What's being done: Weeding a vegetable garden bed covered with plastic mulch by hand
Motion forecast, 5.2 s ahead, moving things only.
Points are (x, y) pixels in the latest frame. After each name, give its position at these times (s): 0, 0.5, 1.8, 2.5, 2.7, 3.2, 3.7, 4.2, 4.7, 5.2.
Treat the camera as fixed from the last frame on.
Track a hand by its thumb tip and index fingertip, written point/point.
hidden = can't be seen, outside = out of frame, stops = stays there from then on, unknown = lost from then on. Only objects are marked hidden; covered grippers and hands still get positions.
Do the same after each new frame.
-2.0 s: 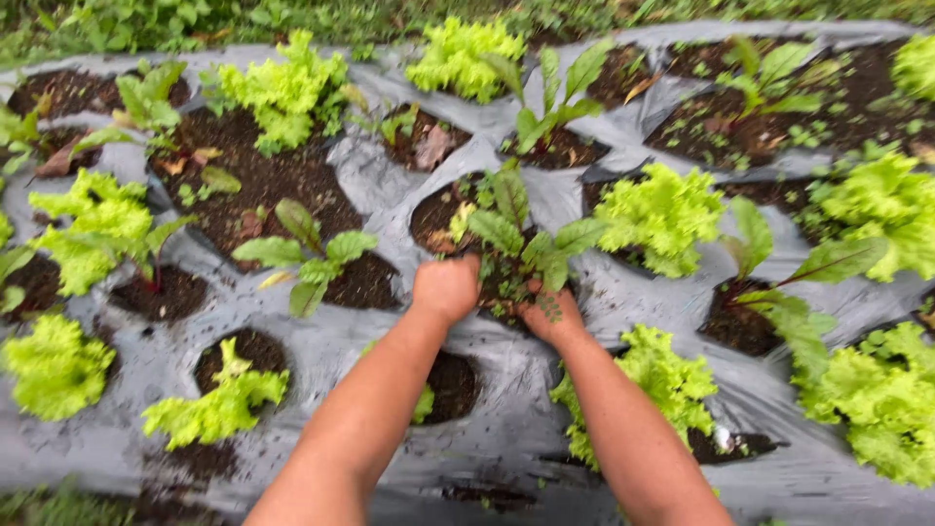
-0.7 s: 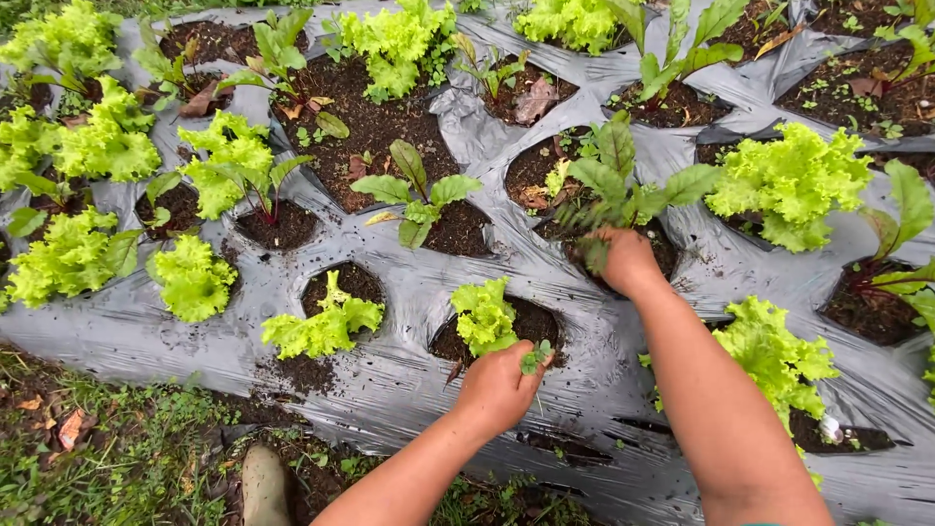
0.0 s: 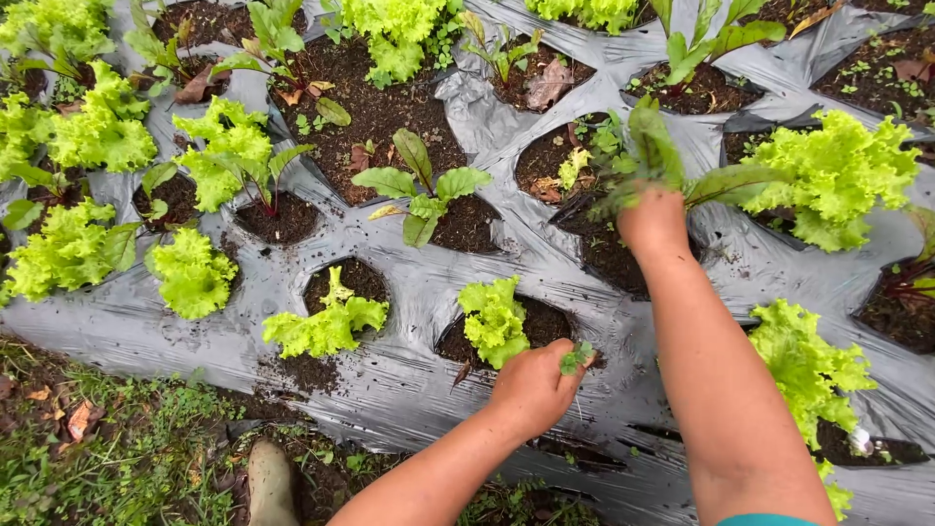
small green weed sprig: (576, 358) (525, 307) hidden hidden hidden hidden hidden hidden hidden hidden
bunch of small leafy weeds: (617, 196) (605, 186) (605, 229) (598, 135) (591, 133) (666, 184) (655, 221) (661, 230) (618, 239) (627, 238)
left hand: (581, 367)/(564, 374) (534, 317)/(530, 334) (562, 468)/(546, 425) (527, 461)/(521, 421) (513, 462)/(511, 427) (513, 461)/(512, 421) (553, 477)/(552, 436) (560, 460)/(544, 409) (564, 438)/(544, 387) (613, 332)/(604, 318)
right hand: (642, 206)/(630, 204) (623, 197)/(623, 179) (606, 256)/(625, 257) (616, 160)/(613, 146) (615, 125)/(613, 159) (676, 205)/(656, 200) (662, 224)/(649, 212) (659, 224)/(649, 224) (652, 229)/(634, 229) (661, 251)/(657, 242)

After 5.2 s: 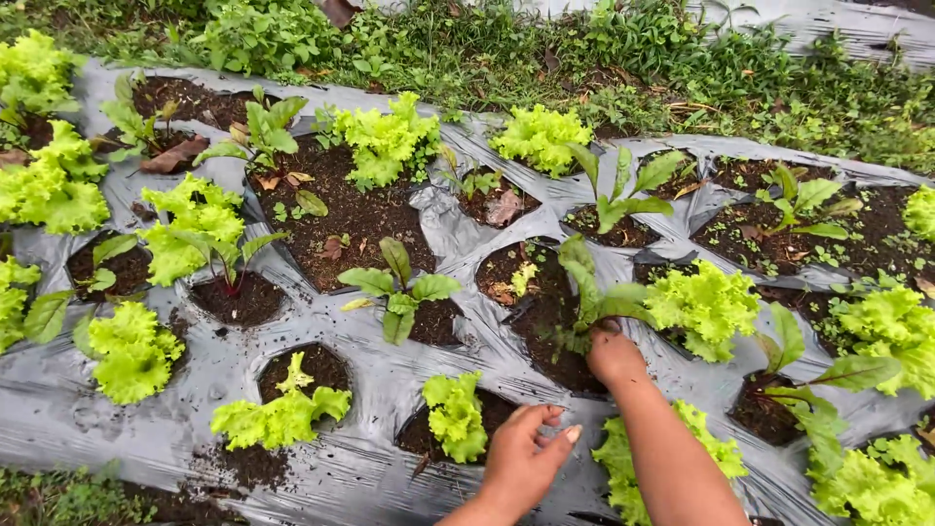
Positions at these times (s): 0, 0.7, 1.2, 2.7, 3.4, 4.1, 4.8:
bunch of small leafy weeds: (570, 339) (621, 361) (541, 332) (574, 338) (573, 345) (582, 337) (570, 359)
left hand: (574, 432)/(564, 417) (572, 401)/(564, 391) (527, 401)/(519, 385) (563, 405)/(555, 388) (574, 406)/(566, 389) stops
right hand: (598, 353)/(593, 344) (600, 377)/(623, 366) (561, 355)/(554, 333) (604, 330)/(594, 314) (582, 351)/(593, 325) (607, 345)/(593, 329) (600, 369)/(579, 349)

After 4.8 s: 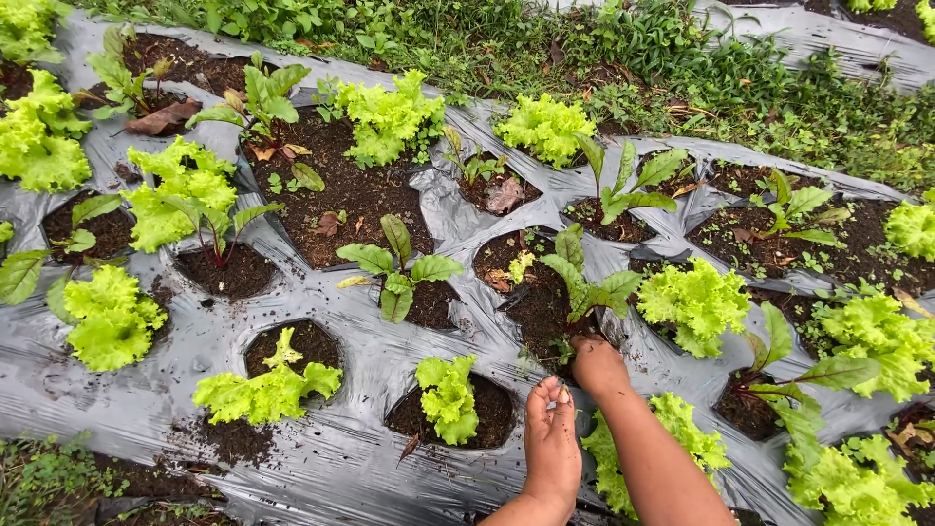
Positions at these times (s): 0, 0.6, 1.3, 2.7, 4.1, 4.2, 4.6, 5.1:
bunch of small leafy weeds: (560, 352) (641, 354) (718, 399) (740, 402) (720, 402) (724, 400) (926, 520) (701, 503)
left hand: (561, 397)/(557, 382) (536, 398)/(530, 382) (561, 423)/(553, 400) (567, 421)/(561, 402) (569, 424)/(564, 404) (572, 423)/(569, 406) (610, 422)/(607, 407) (587, 468)/(581, 436)
right hand: (589, 363)/(569, 343) (638, 373)/(636, 362) (712, 416)/(738, 402) (761, 400)/(774, 424) (728, 420)/(730, 395) (714, 410)/(739, 396) (873, 520)/(894, 494) (707, 524)/(708, 503)

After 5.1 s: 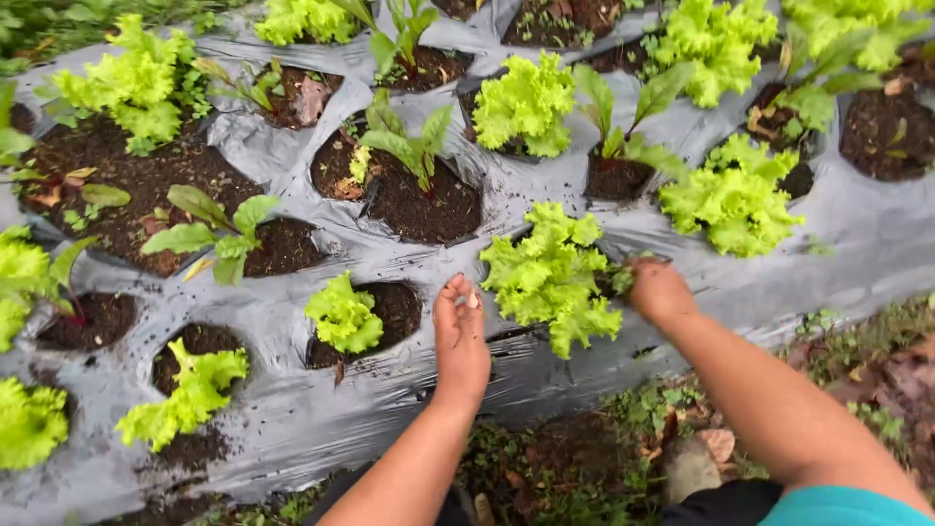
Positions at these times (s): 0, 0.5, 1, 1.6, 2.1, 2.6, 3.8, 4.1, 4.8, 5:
bunch of small leafy weeds: (622, 276) (608, 272) (583, 270) (564, 290) hidden hidden (551, 308) (537, 323) (554, 209) (515, 243)
left hand: (471, 303)/(461, 281) (647, 414)/(631, 384) (550, 300)/(545, 269) (533, 304)/(536, 270) (552, 319)/(540, 280) (558, 312)/(542, 281) (536, 231)/(543, 232) (528, 232)/(549, 196) (625, 343)/(633, 299) (617, 343)/(625, 309)
right hand: (631, 290)/(629, 273) (614, 291)/(608, 274) (597, 260)/(580, 263) (577, 287)/(569, 279) (547, 259)/(538, 265) (542, 249)/(540, 252) (558, 308)/(540, 296) (537, 295)/(534, 299) (559, 243)/(542, 225) (525, 239)/(526, 239)

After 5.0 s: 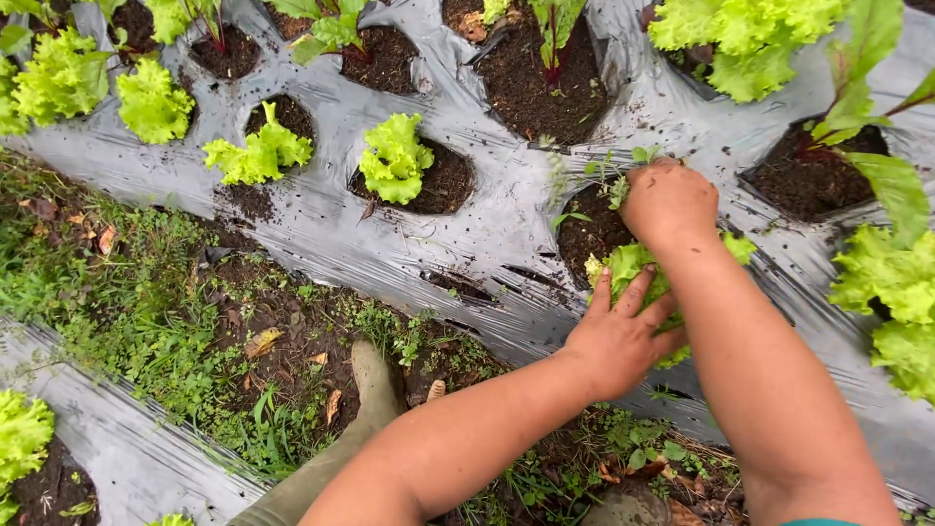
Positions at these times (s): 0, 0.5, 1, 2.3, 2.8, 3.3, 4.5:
bunch of small leafy weeds: (617, 183) (596, 196) (563, 213) (718, 279) (931, 306) (842, 265) (912, 267)
left hand: (642, 357)/(681, 331) (642, 353)/(675, 335) (637, 356)/(659, 342) (612, 293)/(612, 225) (692, 351)/(724, 298) (714, 402)/(752, 339) (712, 413)/(734, 327)
right hand: (629, 185)/(634, 187) (600, 212)/(605, 192) (570, 199)/(582, 207) (713, 310)/(721, 286) (901, 316)/outside (810, 275)/(838, 283) (882, 292)/outside

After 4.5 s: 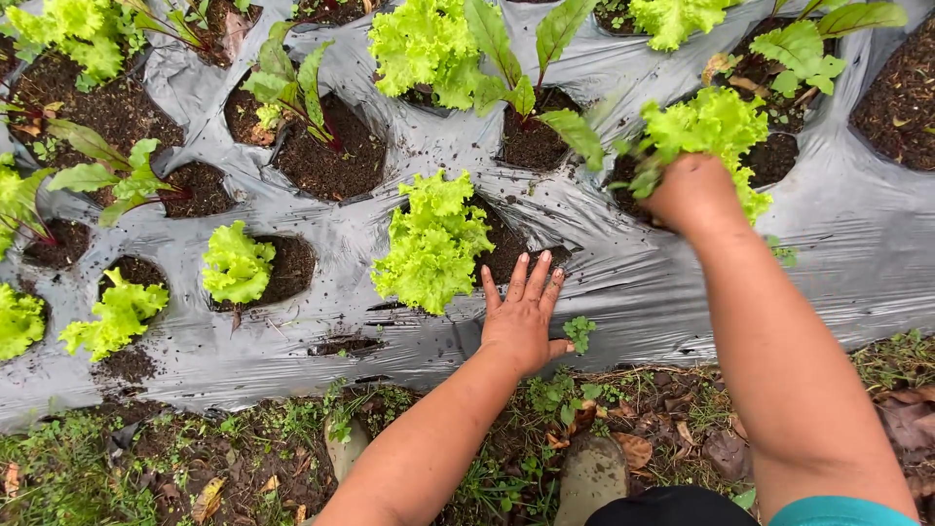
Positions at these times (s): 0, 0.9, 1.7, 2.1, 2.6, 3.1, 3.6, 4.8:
bunch of small leafy weeds: (641, 172) (790, 148) (767, 160) (771, 150) (782, 156) (772, 155) (762, 153) outside
left hand: (575, 347)/(560, 273) (596, 321)/(571, 254) (651, 251)/(611, 182) (615, 235)/(610, 165) (621, 237)/(618, 175) (619, 219)/(623, 170) (635, 223)/(611, 176) (733, 163)/(753, 130)
right hand: (633, 199)/(679, 174) (751, 164)/(770, 133) (722, 184)/(752, 163) (731, 173)/(764, 152) (747, 183)/(781, 161) (717, 197)/(729, 169) (696, 207)/(714, 179) (882, 184)/(851, 175)

